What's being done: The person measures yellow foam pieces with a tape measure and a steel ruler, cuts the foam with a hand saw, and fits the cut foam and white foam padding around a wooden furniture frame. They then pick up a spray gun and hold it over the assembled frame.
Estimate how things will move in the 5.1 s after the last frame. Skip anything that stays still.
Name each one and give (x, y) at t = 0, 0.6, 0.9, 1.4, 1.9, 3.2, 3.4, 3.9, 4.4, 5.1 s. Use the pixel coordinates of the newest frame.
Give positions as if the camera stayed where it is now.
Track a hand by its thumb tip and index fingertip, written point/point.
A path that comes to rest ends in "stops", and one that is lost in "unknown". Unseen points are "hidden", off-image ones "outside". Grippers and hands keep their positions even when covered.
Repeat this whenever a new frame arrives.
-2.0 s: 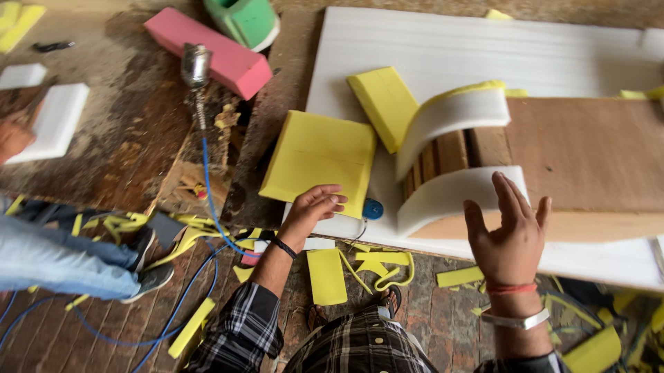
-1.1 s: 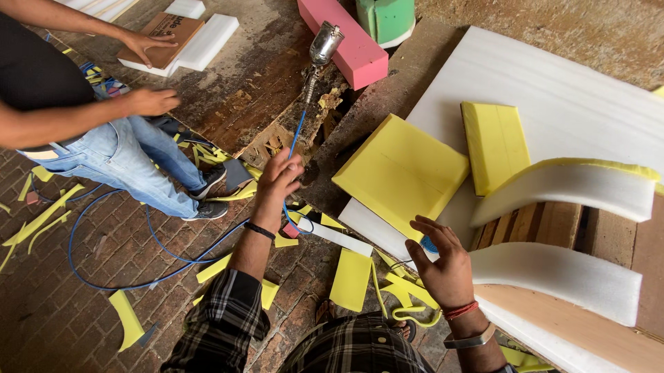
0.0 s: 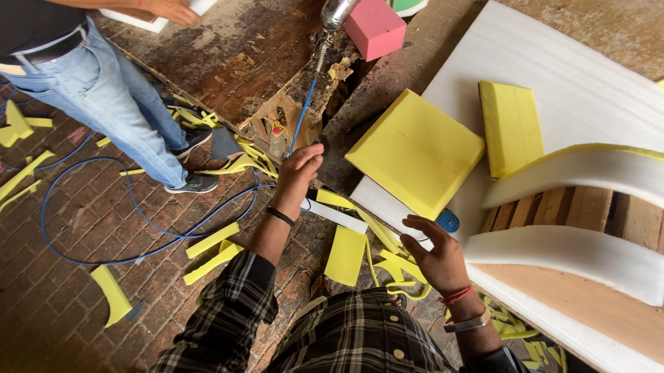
plywood panel padded with white foam: (145, 10) (145, 10) (145, 10) (145, 10) (145, 10) (591, 251) outside (626, 249) outside outside
left hand: (319, 157)/(321, 147) (291, 140)/(294, 128) (280, 128)/(281, 116) (217, 91)/(230, 82) (197, 78)/(207, 71) (474, 225)/(499, 211) (591, 245)/(598, 242) outside/(642, 204) outside/(627, 215) outside/(658, 234)
right hand: (403, 238)/(405, 221) (378, 227)/(380, 212) (372, 226)/(375, 211) (368, 225)/(370, 211) (366, 219)/(368, 206) outside outside outside outside outside

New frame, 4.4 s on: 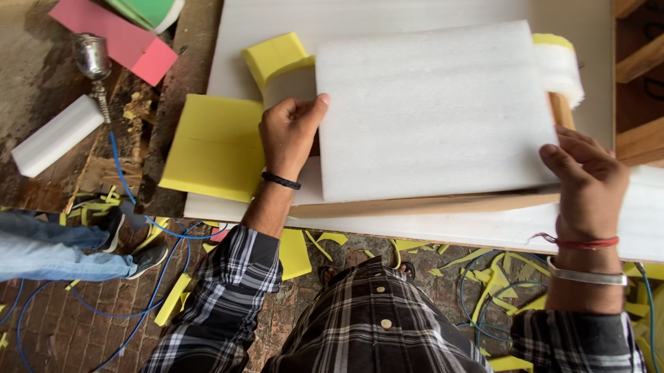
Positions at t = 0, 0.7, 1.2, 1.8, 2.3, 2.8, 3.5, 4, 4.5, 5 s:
plywood panel padded with white foam: (431, 112) (447, 107) (466, 108) (437, 127) (421, 112) (415, 94) (421, 97) (410, 95) (443, 107) (431, 102)
left hand: (324, 97)/(315, 111) (349, 105)/(339, 114) (368, 117)/(350, 115) (338, 120)/(325, 122) (284, 103)/(279, 115) (273, 95)/(270, 99) (423, 179)/(400, 172) (321, 28)/(294, 18) (358, 159)/(319, 130) (328, 122)/(325, 115)
right hand: (547, 150)/(555, 132) (602, 142)/(606, 130) (624, 151)/(622, 151) (573, 147)/(569, 149) (517, 156)/(515, 140) (490, 128)/(496, 120) (500, 132)/(494, 102) (485, 168)/(517, 105) (538, 20)/(526, 7) (510, 52)/(529, 13)

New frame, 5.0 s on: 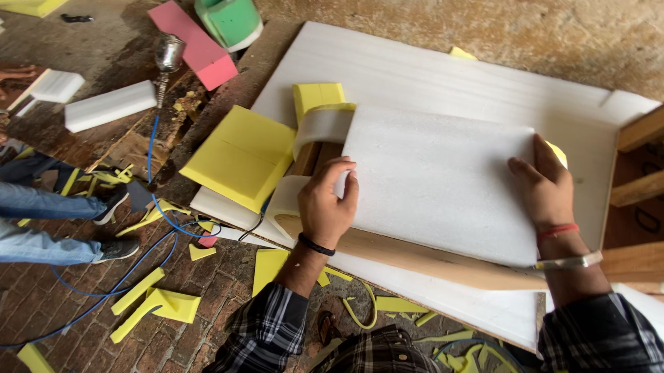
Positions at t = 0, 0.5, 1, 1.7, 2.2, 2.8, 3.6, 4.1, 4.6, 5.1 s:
plywood panel padded with white foam: (441, 181) (419, 183) (412, 179) (409, 173) (433, 127) (448, 121) (500, 141) stops
long steel saw blade: hidden hidden hidden (531, 277) (634, 295) (559, 307) (542, 269) (547, 250) (541, 267) (544, 259)
left hand: (352, 172)/(351, 165) (493, 263)/(492, 221) (501, 265)/(508, 223) (461, 260)/(495, 230) (530, 163)/(570, 117) (484, 154)/(497, 137) (499, 269)/(506, 250) stops
right hand: (515, 161)/(536, 136) (504, 164)/(527, 141) (538, 244)/(534, 229) (521, 315)/(531, 313) (569, 345)/(581, 309) outside/(578, 356) (519, 343)/(543, 311) (526, 336)/(542, 302) (519, 340)/(538, 309) (521, 332)/(540, 297)

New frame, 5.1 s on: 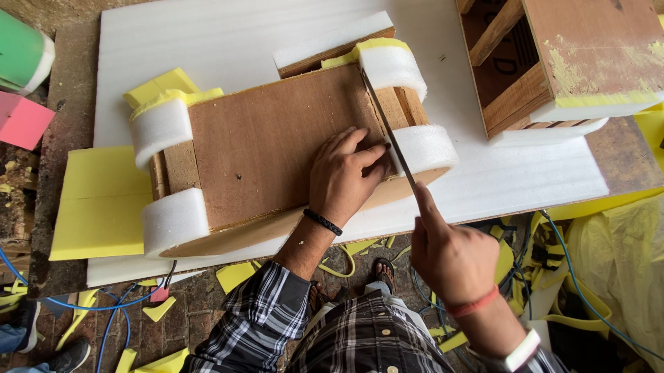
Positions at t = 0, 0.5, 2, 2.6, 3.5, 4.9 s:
long steel saw blade: (390, 135) (379, 115) (444, 183) (437, 133) (366, 78) (361, 64)
left hand: (381, 166)/(381, 147) (385, 168)/(383, 149) (377, 147)/(375, 137) (358, 229)/(369, 220) (341, 150)/(341, 130) (372, 121)/(364, 99)
right hand: (416, 208)/(415, 170) (410, 199)/(409, 159) (471, 277)/(482, 238) (461, 218)/(471, 178) (390, 134)/(385, 101) (393, 135)/(389, 97)

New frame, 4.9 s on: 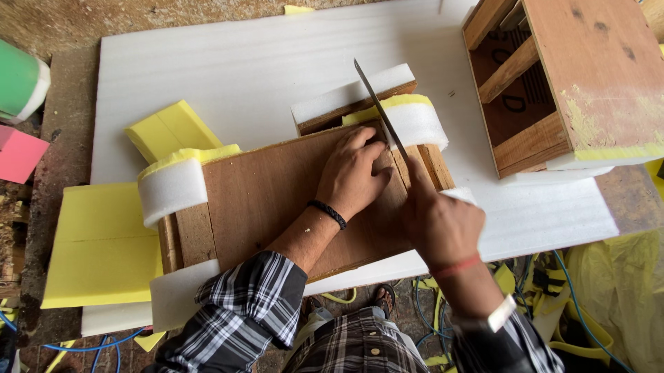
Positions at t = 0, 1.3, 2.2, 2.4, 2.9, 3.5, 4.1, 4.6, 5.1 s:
long steel saw blade: (384, 119) (447, 169) (238, 206) (226, 196) (213, 190) (218, 211) (229, 241) (253, 273) (232, 267)
left hand: (390, 170)/(381, 147) (376, 132)/(367, 132) (220, 171)/(217, 151) (218, 172)/(215, 154) (218, 177)/(211, 156) (218, 179)/(212, 158) (216, 177)/(211, 156) (205, 203)/(199, 179) (229, 297)/(224, 268)
right hand: (416, 191)/(413, 154) (479, 266)/(493, 228) (261, 282)/(261, 249) (257, 277)/(253, 244) (246, 277)/(237, 242) (248, 294)/(236, 255) (263, 324)/(250, 283) outside/(288, 350) outside/(261, 349)

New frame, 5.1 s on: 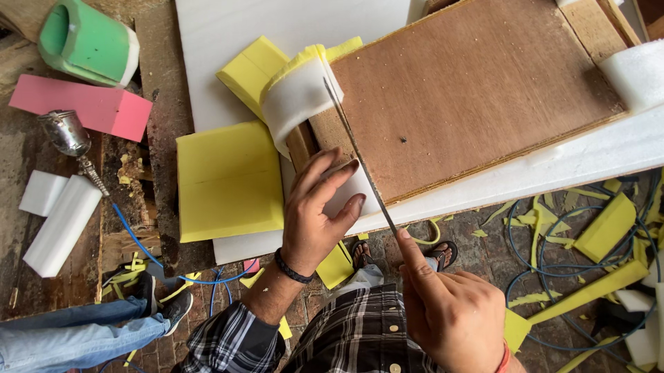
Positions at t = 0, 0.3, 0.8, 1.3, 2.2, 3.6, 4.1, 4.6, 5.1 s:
plywood panel padded with white foam: (431, 6) (431, 6) (431, 6) (431, 6) (431, 6) (431, 6) outside outside outside
long steel saw blade: (361, 161) (359, 158) (361, 162) (388, 217) outside outside outside outside hidden
rounded wooden furniture frame with foam strips: (462, 93) (462, 93) (462, 93) (462, 93) (462, 93) (462, 93) (462, 93) (440, 29) (413, 77)
left hand: (359, 195)/(352, 163) (358, 197)/(351, 166) (356, 198)/(353, 167) (360, 197)/(355, 163) (295, 4)/(292, 12) (503, 120)/(498, 108) (462, 90)/(422, 70) (248, 113)/(232, 134) (234, 179)/(249, 180)
right hand: (412, 273)/(408, 236) (408, 277)/(400, 235) (411, 271)/(396, 227) (449, 328)/(428, 290) (521, 94)/(509, 56) (592, 15)/(602, 2) outside outside outside

